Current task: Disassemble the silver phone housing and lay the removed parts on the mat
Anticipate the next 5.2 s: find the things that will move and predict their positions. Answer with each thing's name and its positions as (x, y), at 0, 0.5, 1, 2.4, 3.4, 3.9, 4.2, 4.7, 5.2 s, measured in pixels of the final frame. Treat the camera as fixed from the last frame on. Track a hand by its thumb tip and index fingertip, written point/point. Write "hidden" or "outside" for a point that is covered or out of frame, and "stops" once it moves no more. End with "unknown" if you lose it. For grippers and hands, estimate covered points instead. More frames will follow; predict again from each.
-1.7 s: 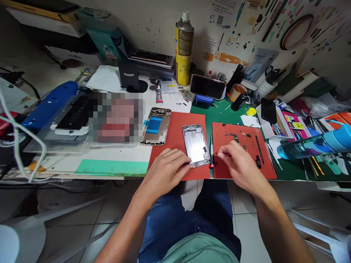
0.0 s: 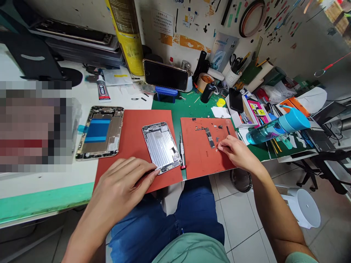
silver precision screwdriver with red cap: (182, 152) (182, 152) (182, 152) (198, 157) (181, 158) (178, 160) (176, 159) (178, 157) (175, 158)
left hand: (154, 173)/(157, 172) (154, 173)/(157, 171) (154, 173)/(157, 172) (158, 174)/(157, 165) stops
right hand: (221, 146)/(220, 152) (220, 148)/(219, 151) (186, 168)/(191, 171) (200, 147)/(204, 144) (182, 158)/(182, 146) (171, 160)/(176, 155) (171, 160)/(174, 158) (174, 159)/(174, 154) (171, 158)/(170, 155)

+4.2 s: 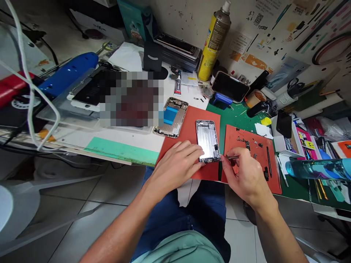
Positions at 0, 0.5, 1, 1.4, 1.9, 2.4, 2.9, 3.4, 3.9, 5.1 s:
silver precision screwdriver with red cap: (232, 158) (234, 157) (233, 157) (234, 157) (233, 157) (234, 158) (235, 159) (244, 163) (292, 191) (299, 209)
left hand: (203, 163)/(205, 156) (203, 163)/(204, 156) (203, 163)/(204, 156) (203, 164)/(204, 156) (203, 164)/(203, 155) (203, 163)/(203, 156) (203, 163)/(203, 156) (216, 165)/(217, 161) (252, 173)/(251, 176) (246, 177)/(251, 175)
right hand: (224, 157)/(227, 157) (226, 158)/(229, 153) (225, 156)/(227, 153) (227, 155)/(230, 152) (225, 156)/(230, 151) (226, 154)/(231, 153) (226, 158)/(234, 154) (248, 157)/(257, 159) (301, 186)/(307, 193) (299, 207)/(323, 211)

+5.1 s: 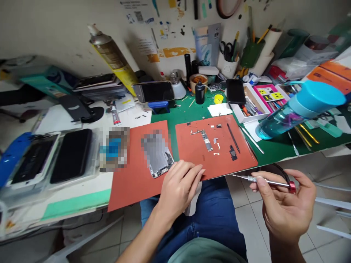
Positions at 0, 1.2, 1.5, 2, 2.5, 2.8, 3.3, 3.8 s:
silver precision screwdriver with red cap: (262, 181) (163, 174) (157, 172) (156, 172) (150, 174) stops
left hand: (199, 173)/(203, 168) (143, 182)/(149, 176) (146, 183)/(152, 177) (147, 182)/(152, 176) (145, 183)/(152, 178) (146, 182)/(152, 178) stops
right hand: (257, 180)/(285, 173) (165, 177)/(161, 168) (158, 175)/(153, 168) (158, 176)/(150, 170) (148, 174)/(149, 177) (149, 175)/(149, 177) stops

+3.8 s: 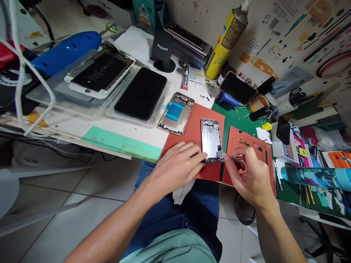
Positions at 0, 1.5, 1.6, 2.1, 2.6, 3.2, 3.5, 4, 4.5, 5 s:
silver precision screwdriver with red cap: (234, 159) (242, 162) (246, 163) (263, 178) (295, 208) (291, 205) (292, 205) (296, 207) (248, 171) (241, 166)
left hand: (202, 162)/(206, 157) (203, 160)/(206, 158) (207, 162)/(209, 159) (241, 174)/(240, 176) (254, 176)/(251, 177) (253, 179)/(253, 177) (251, 178)/(253, 176) (228, 167)/(233, 166) (210, 167)/(216, 156) (209, 167)/(213, 159)
right hand: (228, 160)/(233, 161) (238, 160)/(249, 160) (244, 160)/(255, 162) (272, 174)/(275, 177) (303, 205)/(306, 212) (297, 202)/(299, 209) (297, 202)/(300, 208) (297, 201)/(306, 208) (245, 169)/(256, 170) (238, 164)/(248, 164)

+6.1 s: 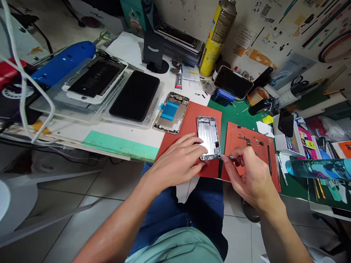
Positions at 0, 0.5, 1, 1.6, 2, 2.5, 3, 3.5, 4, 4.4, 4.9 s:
silver precision screwdriver with red cap: (232, 157) (234, 157) (232, 157) (233, 158) (233, 157) (253, 164) (291, 184) (308, 202) (306, 200) (290, 188) (236, 161)
left hand: (203, 162)/(209, 156) (204, 162)/(209, 156) (203, 162)/(209, 157) (204, 162)/(208, 156) (204, 162)/(208, 156) (222, 163)/(222, 160) (255, 172)/(252, 174) (257, 172)/(251, 172) (248, 172)/(247, 171) (206, 158)/(207, 154) (192, 160)/(206, 156)
right hand: (226, 158)/(233, 162) (229, 157)/(235, 159) (230, 157)/(235, 158) (230, 157)/(236, 157) (230, 156)/(237, 155) (255, 160)/(264, 163) (297, 180)/(301, 185) (313, 197)/(319, 206) (311, 195)/(319, 203) (284, 182)/(304, 188) (231, 159)/(239, 158)

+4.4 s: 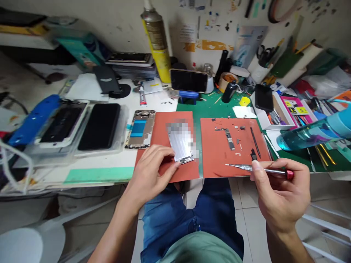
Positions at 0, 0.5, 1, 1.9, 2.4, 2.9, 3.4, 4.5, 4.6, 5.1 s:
silver precision screwdriver with red cap: (258, 170) (197, 159) (194, 159) (193, 160) (191, 160) (188, 153) (193, 157) (186, 160) (186, 161) (187, 158)
left hand: (176, 164)/(175, 160) (164, 170)/(177, 162) (163, 171)/(177, 162) (164, 170)/(177, 161) (164, 169)/(176, 162) (167, 166)/(178, 158) (167, 167)/(178, 160) (164, 169)/(177, 162) stops
right hand: (251, 166)/(271, 166) (193, 158)/(199, 156) (191, 158)/(195, 155) (190, 158)/(195, 156) (185, 160)/(186, 160) (181, 154)/(186, 160) (187, 157)/(190, 161) (182, 162)/(184, 166) (182, 162)/(183, 165) (182, 160)/(183, 162)

